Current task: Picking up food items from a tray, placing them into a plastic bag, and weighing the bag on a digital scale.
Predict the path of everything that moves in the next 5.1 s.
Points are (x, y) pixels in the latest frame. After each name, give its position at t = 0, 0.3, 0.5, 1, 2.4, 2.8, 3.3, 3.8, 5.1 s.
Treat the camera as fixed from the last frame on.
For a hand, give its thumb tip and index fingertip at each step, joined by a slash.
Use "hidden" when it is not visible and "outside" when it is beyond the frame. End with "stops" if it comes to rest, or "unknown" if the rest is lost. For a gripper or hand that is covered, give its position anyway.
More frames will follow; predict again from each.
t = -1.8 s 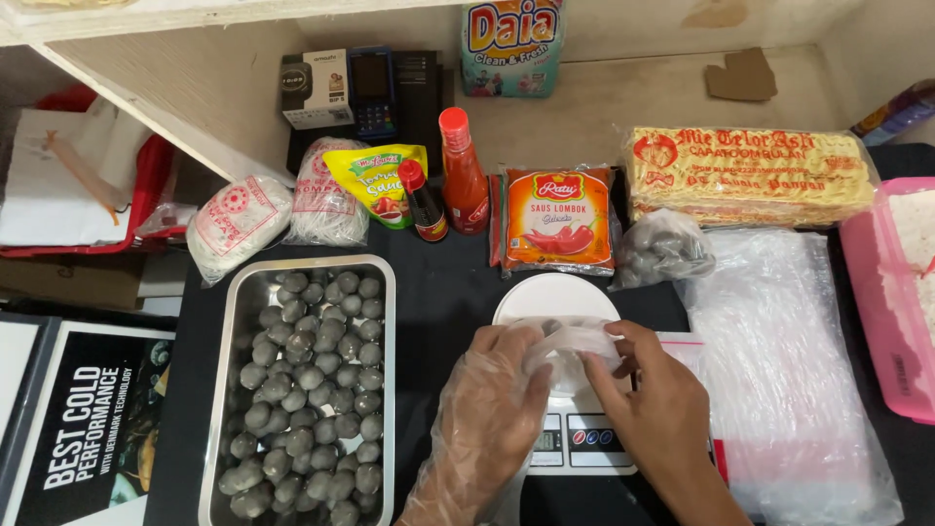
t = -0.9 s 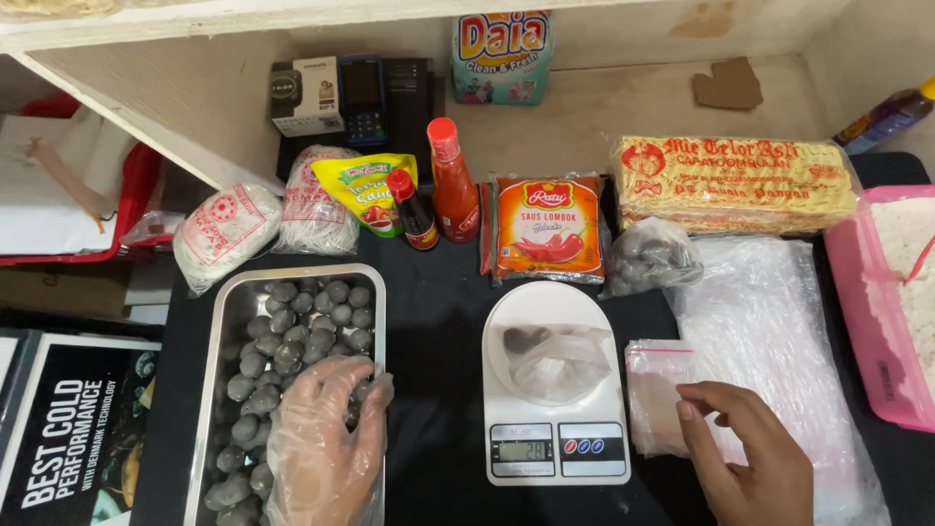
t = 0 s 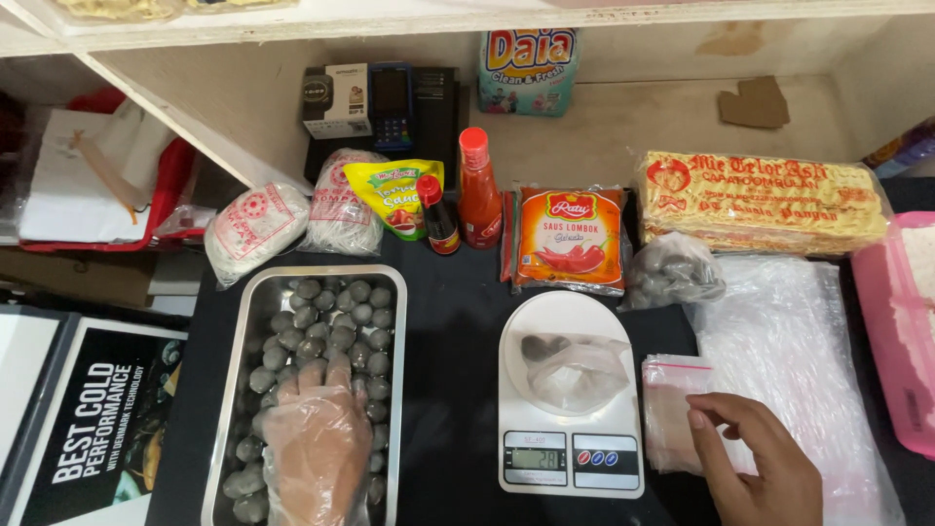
gray meatball: hidden hidden hidden (344, 389) hidden (587, 361) (573, 367) stops
left hand: (357, 393)/(339, 363) (345, 401)/(338, 368) (338, 401)/(338, 375) (353, 394)/(352, 373) (439, 410)/(445, 374) (554, 395)/(566, 341) (546, 355)/(558, 338) (545, 363)/(551, 333) (329, 363)/(325, 340)
right hand: (697, 417)/(689, 405) (689, 418)/(685, 406) (683, 417)/(677, 405) (610, 378)/(613, 354) (608, 376)/(609, 352) (610, 372)/(613, 345) (617, 376)/(619, 346) (609, 377)/(617, 341) (691, 401)/(700, 369)

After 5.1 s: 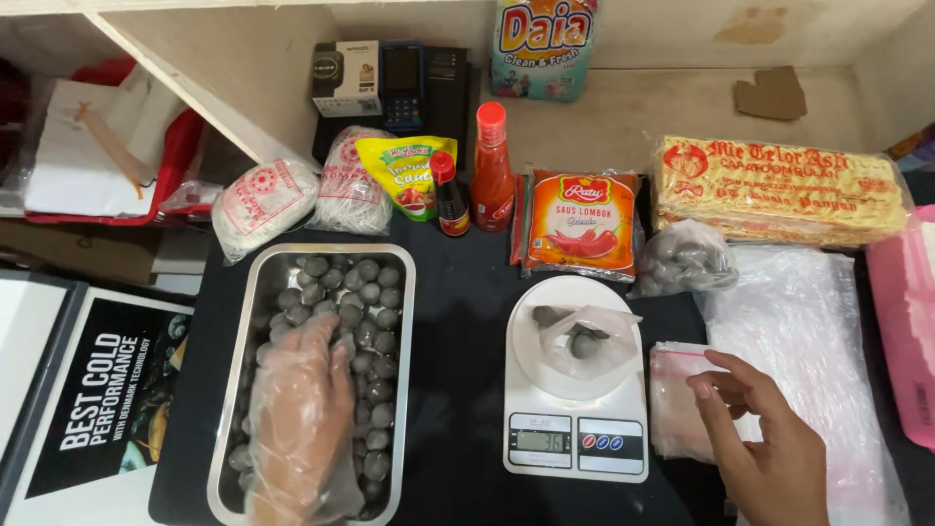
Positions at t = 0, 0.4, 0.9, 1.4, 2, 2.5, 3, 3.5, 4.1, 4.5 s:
small clear plastic bag of meatballs: (586, 339) (586, 339) (586, 339) (584, 343) (594, 363) (596, 377) (584, 381) (574, 377) (585, 373) (587, 348)
gray meatball: (581, 345) (581, 345) (581, 345) (581, 345) (594, 375) hidden hidden hidden hidden hidden
gray meatball: hidden hidden (353, 330) (407, 364) (490, 416) (592, 386) hidden hidden hidden hidden
left hand: (336, 341)/(332, 318) (356, 328)/(348, 299) (368, 339)/(358, 307) (390, 373)/(410, 372) (522, 412)/(513, 389) (585, 376)/(588, 368) (578, 384)/(545, 322) (563, 378)/(559, 352) (573, 356)/(540, 381) (560, 354)/(553, 342)
right hand: (699, 388)/(709, 357) (693, 395)/(698, 363) (678, 387)/(676, 364) (621, 366)/(635, 318) (634, 368)/(636, 342) (627, 379)/(628, 351) (636, 375)/(623, 352) (623, 383)/(620, 356) (616, 364)/(626, 360) (615, 350)/(635, 339)

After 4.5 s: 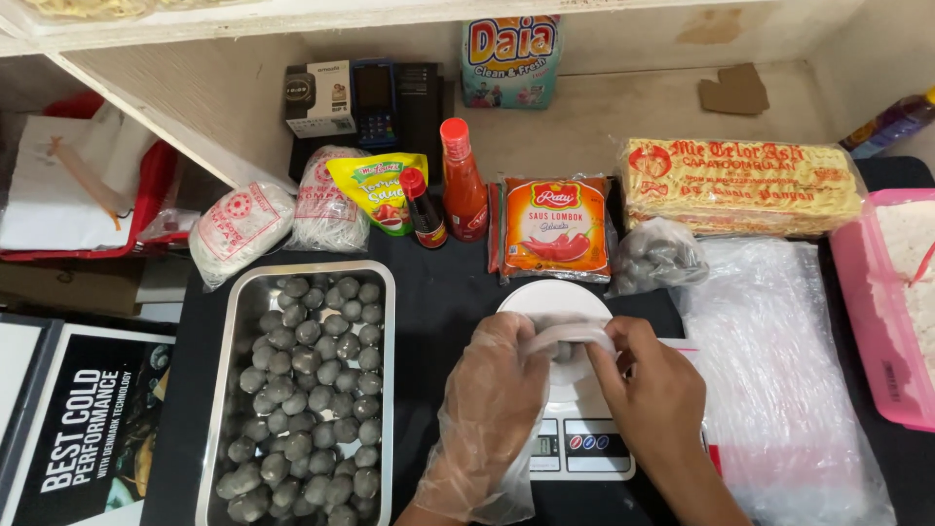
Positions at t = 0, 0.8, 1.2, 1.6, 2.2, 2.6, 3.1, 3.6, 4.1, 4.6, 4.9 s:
small clear plastic bag of meatballs: (565, 348) (576, 345) (584, 341) (560, 343) stops
gray meatball: hidden hidden hidden hidden hidden hidden hidden hidden (256, 454) (519, 401) (537, 397)
left hand: (538, 355)/(531, 345) (562, 354)/(545, 298) (575, 349)/(555, 292) (508, 392)/(493, 342) (467, 424)/(479, 397) (410, 414)/(426, 377) (292, 416)/(285, 379) (265, 454)/(252, 422) (277, 442)/(279, 421) (528, 421)/(519, 380) (550, 419)/(543, 382)
right hand: (593, 347)/(612, 336) (602, 369)/(609, 313) (597, 365)/(608, 315) (646, 396)/(663, 342) (693, 393)/(688, 373) (696, 393)/(689, 378) (693, 393)/(684, 380) (684, 390)/(672, 377) (653, 391)/(637, 374) (638, 395)/(626, 382) (632, 390)/(624, 376)

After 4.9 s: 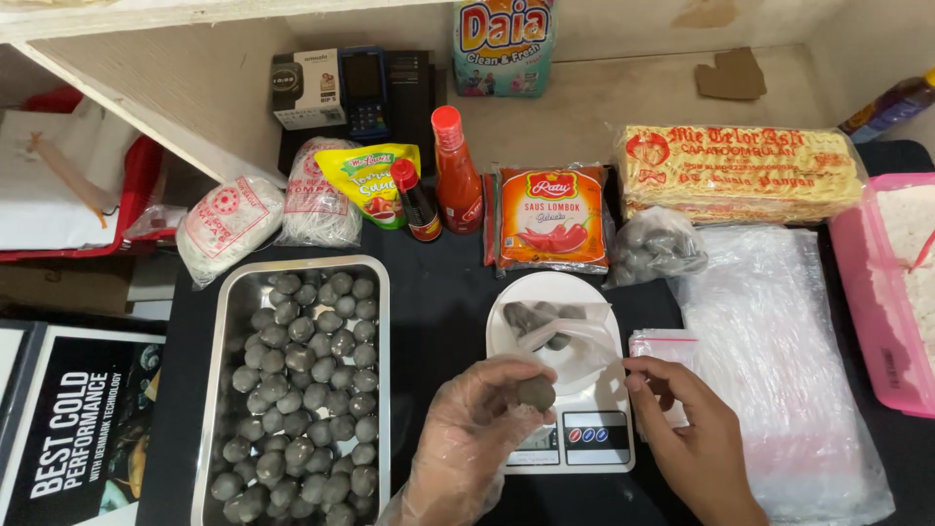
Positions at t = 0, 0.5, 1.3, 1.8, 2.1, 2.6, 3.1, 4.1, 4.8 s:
gray meatball: (535, 393) (543, 394) (579, 347) hidden hidden hidden hidden hidden hidden
left hand: (548, 415)/(541, 377) (550, 406)/(559, 378) (567, 363)/(571, 342) (563, 367)/(559, 356) (548, 342)/(539, 341) (525, 346)/(538, 346) (532, 370)/(553, 331) (464, 359)/(454, 326) (336, 392)/(331, 354)
right hand: (632, 383)/(623, 369) (633, 387)/(621, 372) (605, 357)/(604, 330) (611, 348)/(612, 326) (605, 362)/(608, 349) (612, 341)/(618, 353) (592, 337)/(616, 341) (672, 388)/(682, 360) (675, 389)/(671, 375)

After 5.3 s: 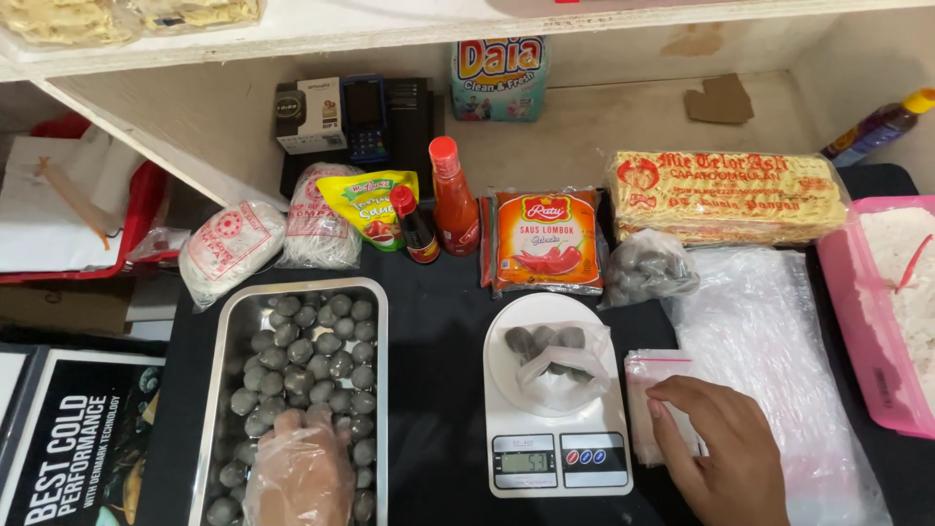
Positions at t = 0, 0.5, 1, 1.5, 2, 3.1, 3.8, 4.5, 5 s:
gray meatball: hidden hidden (467, 436) (557, 355) hidden hidden hidden hidden hidden
left hand: (347, 428)/(326, 414) (347, 436)/(313, 426) (466, 453)/(479, 415) (557, 407)/(572, 359) (583, 358)/(547, 306) (559, 357)/(539, 316) (547, 396)/(526, 338) (292, 461)/(277, 435) (315, 486)/(300, 442)
right hand: (659, 407)/(654, 396) (639, 407)/(635, 387) (587, 369)/(594, 352) (595, 365)/(591, 342) (600, 367)/(590, 344) (596, 368)/(596, 341) (601, 383)/(604, 349) (667, 397)/(655, 375) (658, 401)/(647, 376)

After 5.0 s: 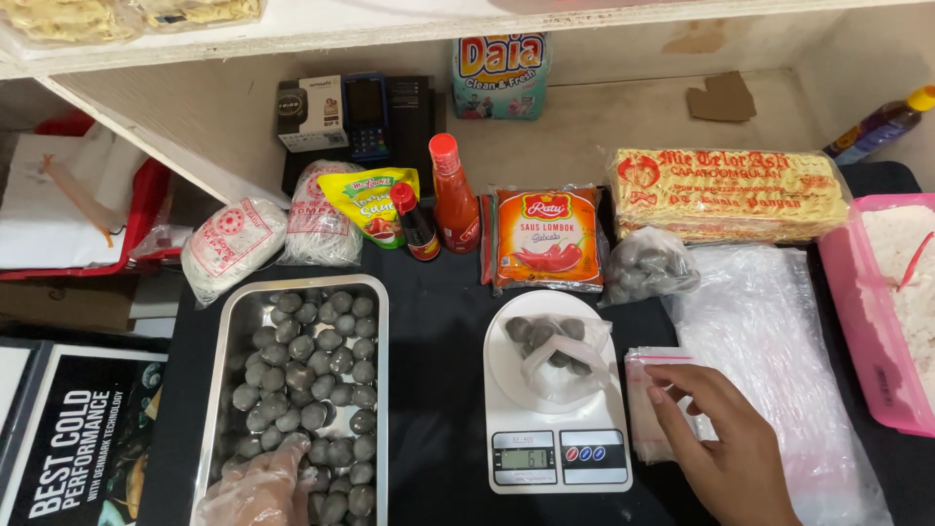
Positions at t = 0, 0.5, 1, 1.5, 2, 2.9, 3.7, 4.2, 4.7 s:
gray meatball: (304, 473) (308, 434) (489, 406) (498, 405) (552, 399) hidden hidden hidden hidden
left hand: (315, 481)/(301, 438) (338, 436)/(321, 411) (510, 427)/(503, 381) (513, 422)/(515, 381) (562, 418)/(562, 386) (575, 404)/(583, 348) (554, 343)/(548, 349) (547, 346)/(536, 362) (474, 384)/(465, 349)
right hand: (656, 397)/(645, 373) (650, 397)/(640, 376) (642, 403)/(630, 386) (639, 403)/(625, 381) (596, 373)/(596, 345) (609, 371)/(598, 336) (610, 364)/(598, 331) (591, 365)/(591, 328) (649, 399)/(652, 353)

